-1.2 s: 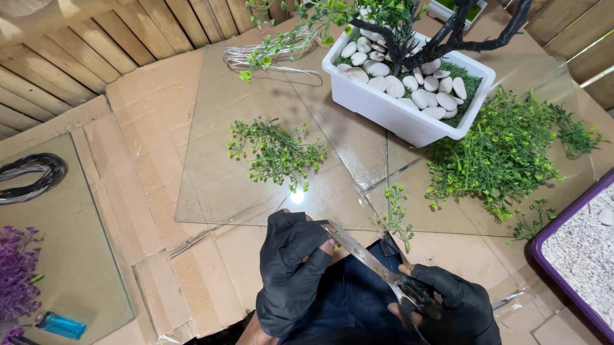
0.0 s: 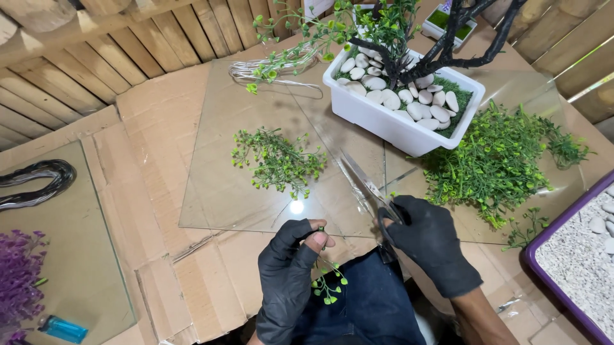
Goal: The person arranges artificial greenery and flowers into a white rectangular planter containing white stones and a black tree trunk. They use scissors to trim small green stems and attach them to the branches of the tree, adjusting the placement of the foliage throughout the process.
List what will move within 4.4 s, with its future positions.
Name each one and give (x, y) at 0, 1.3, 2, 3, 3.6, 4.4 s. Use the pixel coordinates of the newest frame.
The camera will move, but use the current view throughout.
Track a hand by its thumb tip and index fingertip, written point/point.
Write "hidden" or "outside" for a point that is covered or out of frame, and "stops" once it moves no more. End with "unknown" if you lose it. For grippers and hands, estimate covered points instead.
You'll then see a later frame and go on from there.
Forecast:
black-handled scissors: (375, 193) (348, 184) stops
small green artificial sprig: (327, 280) (378, 234) (334, 196) (302, 204) (299, 204) (223, 90)
left hand: (319, 236)/(322, 226) (330, 213)/(338, 215) (345, 227)/(346, 218) (342, 219)/(332, 216) (347, 214)/(337, 209) (280, 103)/(287, 110)
right hand: (385, 220)/(395, 215) (363, 238)/(363, 211) (348, 222)/(355, 210) (354, 230)/(356, 220) (358, 219)/(362, 208) (380, 83)/(386, 56)

